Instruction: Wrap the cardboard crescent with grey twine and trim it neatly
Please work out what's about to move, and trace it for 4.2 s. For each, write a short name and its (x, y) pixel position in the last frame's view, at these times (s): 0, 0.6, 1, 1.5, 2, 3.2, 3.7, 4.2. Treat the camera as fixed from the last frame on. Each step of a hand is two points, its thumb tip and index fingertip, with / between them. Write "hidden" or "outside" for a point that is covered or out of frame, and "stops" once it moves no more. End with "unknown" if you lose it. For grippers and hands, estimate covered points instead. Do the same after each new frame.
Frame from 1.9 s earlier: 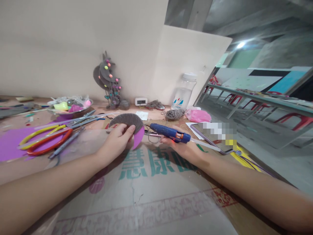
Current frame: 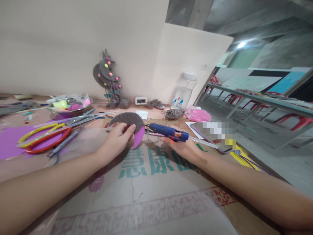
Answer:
blue hot glue gun: (168, 131) (168, 131) (165, 139) (164, 140) (162, 142) (163, 140) (163, 138) (164, 136)
left hand: (136, 125)/(130, 137) (136, 125)/(130, 136) (133, 122)/(139, 130) (137, 122)/(138, 125) unknown
right hand: (160, 137)/(162, 134) (161, 137)/(160, 131) (157, 145)/(164, 142) (157, 148)/(163, 144) (156, 151)/(161, 145) (156, 147)/(160, 144) (156, 144)/(159, 142) (157, 142)/(159, 138)

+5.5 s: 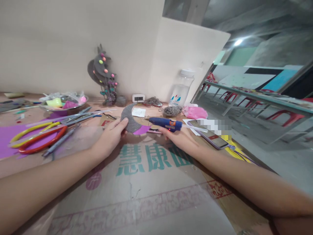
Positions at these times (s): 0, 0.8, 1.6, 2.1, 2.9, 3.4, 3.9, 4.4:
twine-wrapped purple crescent: (130, 120) (132, 121) (132, 119) (136, 128) (137, 126) (138, 124) (136, 126) (137, 129)
blue hot glue gun: (164, 123) (149, 105) stops
left hand: (129, 119)/(128, 130) (134, 121)/(132, 125) (131, 119)/(132, 120) (141, 135)/(138, 127) (142, 136)/(136, 131) (143, 135)/(134, 130) (132, 125)/(135, 125) (132, 129)/(135, 129)
right hand: (160, 127)/(161, 132) (146, 108)/(150, 109) (144, 135)/(145, 129) (144, 138)/(142, 140) (151, 127)/(150, 130) (155, 126)/(153, 129) (150, 129)/(150, 132) (149, 130)/(149, 132)

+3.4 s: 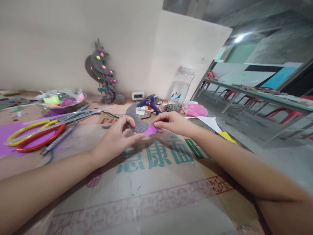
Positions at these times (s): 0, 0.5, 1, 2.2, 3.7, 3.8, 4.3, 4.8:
twine-wrapped purple crescent: (137, 122) (135, 124) (137, 127) (136, 121) (137, 129) (137, 127) (142, 120) (142, 120)
small pink-handled scissors: hidden hidden hidden hidden (155, 131) (153, 137) (161, 129) (162, 128)
left hand: (142, 133)/(133, 128) (131, 123)/(135, 123) (131, 127)/(135, 127) (138, 130)/(139, 120) (138, 123)/(139, 124) (139, 124)/(138, 126) (136, 124)/(138, 119) (140, 131)/(143, 123)
right hand: (155, 124)/(153, 127) (150, 127)/(150, 130) (149, 128)/(149, 130) (155, 117)/(154, 122) (145, 133)/(142, 130) (143, 141)/(141, 139) (150, 128)/(151, 129) (151, 128)/(153, 130)

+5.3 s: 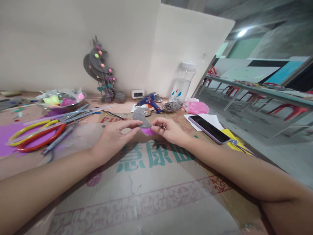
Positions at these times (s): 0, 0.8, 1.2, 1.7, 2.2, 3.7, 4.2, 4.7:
small pink-handled scissors: (162, 127) (162, 127) (157, 132) (157, 125) (154, 131) (152, 134) stops
left hand: (139, 129)/(141, 124) (136, 125)/(142, 116) (139, 121)/(139, 124) (135, 120)/(135, 123) (137, 121)/(136, 125) (138, 122)/(136, 126) (140, 123)/(139, 127) (141, 124)/(139, 126)
right hand: (151, 128)/(152, 129) (151, 127)/(153, 128) (151, 135)/(146, 126) (158, 130)/(155, 124) (154, 134)/(151, 126) (153, 137)/(149, 128) stops

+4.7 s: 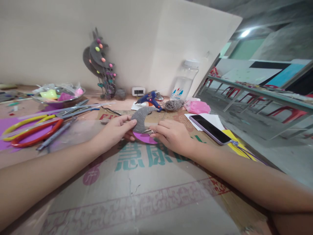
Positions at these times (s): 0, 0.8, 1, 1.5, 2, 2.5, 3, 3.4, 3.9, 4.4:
small pink-handled scissors: (150, 132) (153, 129) (153, 130) (152, 131) (150, 132) (150, 132) (156, 129) (157, 129) (157, 129) (160, 127)
left hand: (141, 122)/(140, 124) (139, 121)/(138, 124) (139, 121)/(138, 122) (142, 124)/(142, 118) (143, 125)/(144, 120) (143, 125)/(144, 120) (141, 124)/(138, 126) stops

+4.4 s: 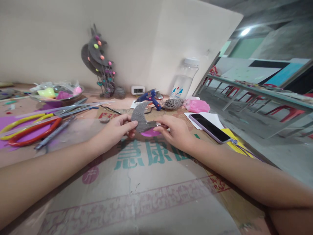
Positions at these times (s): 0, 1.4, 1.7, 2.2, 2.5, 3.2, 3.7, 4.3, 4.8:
twine-wrapped purple crescent: (139, 117) (140, 118) (140, 118) (140, 117) (139, 121) (143, 121) (143, 121) (148, 121) (164, 114)
small pink-handled scissors: (159, 125) (154, 131) (154, 131) (159, 126) (153, 129) (154, 127) (154, 136) (160, 131) (180, 109)
left hand: (140, 123)/(136, 125) (141, 124)/(139, 124) (141, 124)/(138, 125) (140, 123)/(137, 125) (138, 122)/(137, 111) (142, 126)/(140, 132) (138, 120)/(140, 124) (140, 122)/(142, 123) (147, 138)/(152, 144)
right hand: (154, 129)/(153, 123) (150, 135)/(153, 126) (150, 135)/(153, 126) (153, 130)/(157, 122) (154, 131)/(151, 123) (152, 131)/(150, 121) (147, 144)/(143, 136) (146, 132)/(150, 136) (167, 109)/(170, 116)

